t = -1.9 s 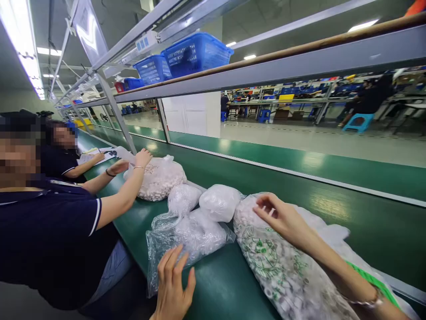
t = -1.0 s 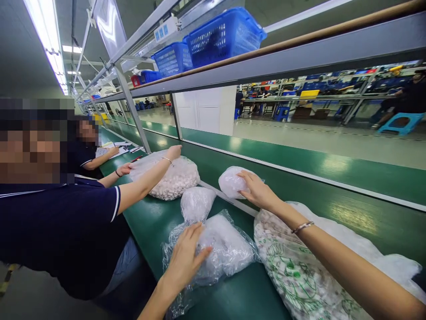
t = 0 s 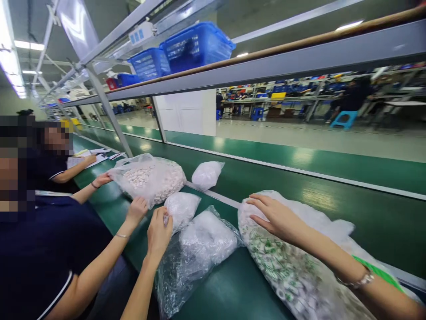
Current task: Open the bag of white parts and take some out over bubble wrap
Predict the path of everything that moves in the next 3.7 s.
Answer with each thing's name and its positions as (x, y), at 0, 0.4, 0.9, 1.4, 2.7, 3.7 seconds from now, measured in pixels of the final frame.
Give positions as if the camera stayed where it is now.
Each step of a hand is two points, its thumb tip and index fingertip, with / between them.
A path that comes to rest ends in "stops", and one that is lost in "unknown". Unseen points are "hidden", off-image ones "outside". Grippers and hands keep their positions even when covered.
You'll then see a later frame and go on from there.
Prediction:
large green-printed bag of white parts: (296, 258) (296, 258) (323, 282) (319, 281) (308, 258) (311, 202)
left hand: (169, 215)/(169, 211) (199, 236)/(186, 216) (310, 248)/(314, 248) (307, 241)/(310, 241) (314, 231)/(311, 232) (249, 151)/(253, 155)
right hand: (252, 215)/(246, 204) (321, 254)/(329, 227) (328, 248)/(326, 244) (337, 244)/(335, 244) (340, 245)/(334, 239) (387, 170)/(377, 172)

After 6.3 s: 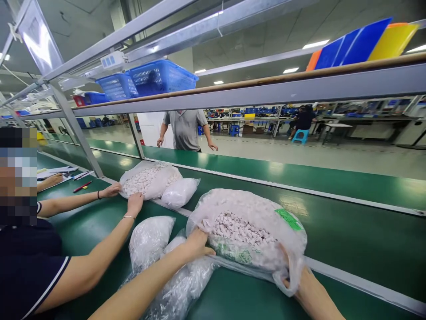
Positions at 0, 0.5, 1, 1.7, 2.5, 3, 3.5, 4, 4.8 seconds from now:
large green-printed bag of white parts: (248, 231) (244, 215) (244, 211) stops
clear bag of bubble wrap: (183, 280) (183, 280) (183, 280) (183, 280) (183, 280) (183, 280) (183, 280) (177, 266) (182, 276)
left hand: (213, 253)/(215, 227) (217, 226)/(217, 209) (217, 225)/(214, 205) (217, 224)/(214, 206) (215, 221)/(217, 208) (208, 243)/(210, 231) (131, 304)/(137, 276) (161, 289)/(156, 266) (149, 301)/(149, 308)

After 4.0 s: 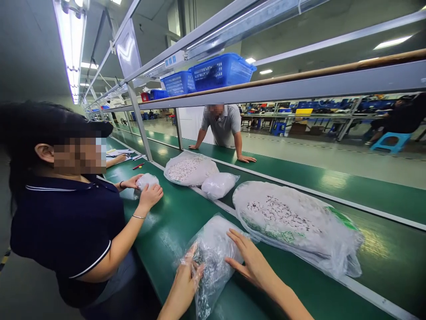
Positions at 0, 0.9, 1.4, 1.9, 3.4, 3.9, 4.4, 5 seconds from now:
clear bag of bubble wrap: (216, 252) (221, 262) (296, 300) outside stops
bubble wrap sheet: hidden (197, 275) (191, 277) hidden (238, 243) (247, 288) (267, 303) (254, 289)
left hand: (204, 265)/(197, 245) (196, 270)/(195, 275) (171, 241)/(171, 251) (228, 277)/(230, 288) (220, 230)/(221, 238) (211, 237)/(207, 247) (229, 251)/(225, 258) (236, 303)/(237, 296)
right hand: (229, 257)/(226, 234) (230, 272)/(222, 252) (317, 308)/(309, 291) outside (278, 261)/(273, 254) (303, 294)/(300, 299) (305, 312)/(309, 281) (262, 277)/(262, 270)

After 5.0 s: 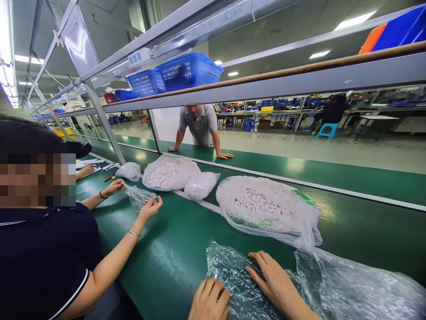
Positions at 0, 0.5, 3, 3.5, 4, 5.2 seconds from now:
bubble wrap sheet: (243, 284) (240, 284) (258, 272) stops
left hand: (230, 300)/(230, 293) (223, 297)/(226, 282) (161, 205)/(164, 209) unknown
right hand: (249, 266)/(249, 260) (259, 260)/(263, 267) (312, 278)/(307, 260) (277, 243)/(272, 230) (244, 202)/(247, 191) (250, 197)/(253, 194)

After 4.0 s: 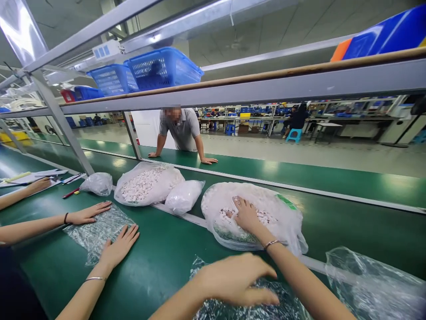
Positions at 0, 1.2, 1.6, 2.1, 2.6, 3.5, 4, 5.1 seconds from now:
handful of white parts: hidden (238, 207) (239, 206) (240, 204) (246, 199) (211, 271) (207, 273) (213, 280)
left hand: (184, 228)/(186, 213) (238, 271)/(249, 276) (227, 266)/(236, 268) (224, 265)/(234, 268) (223, 265)/(233, 266) (216, 258)/(225, 255) (208, 259)/(215, 247) (211, 258)/(213, 257)
right hand: (229, 211)/(232, 199) (235, 206)/(238, 202) (236, 205)/(238, 202) (236, 204)/(239, 202) (240, 197)/(241, 199) (211, 279)/(207, 280) (203, 279)/(199, 271) (217, 260)/(208, 249)

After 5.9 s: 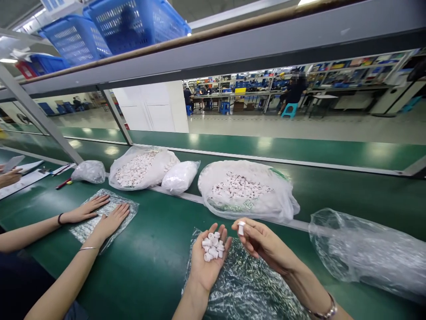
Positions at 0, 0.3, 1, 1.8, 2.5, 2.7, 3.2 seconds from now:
handful of white parts: (213, 246) (207, 242) (217, 248) (208, 243) (223, 253) (225, 255) (209, 245)
small white plastic part: (241, 228) (236, 243) (233, 258) stops
small white plastic part: hidden hidden hidden (240, 246) (239, 251) (238, 252) (237, 255)
left hand: (210, 231)/(214, 225) (203, 228)/(206, 221) (213, 233)/(219, 227) (204, 230)/(209, 223) (219, 236)/(227, 231) (222, 237)/(231, 233) (207, 231)/(211, 224)
right hand: (242, 224)/(234, 229) (234, 244)/(239, 252) (239, 246)/(237, 249) (244, 251)/(238, 244) (241, 247)/(238, 246) (239, 248)/(238, 248) (248, 245)/(247, 247)

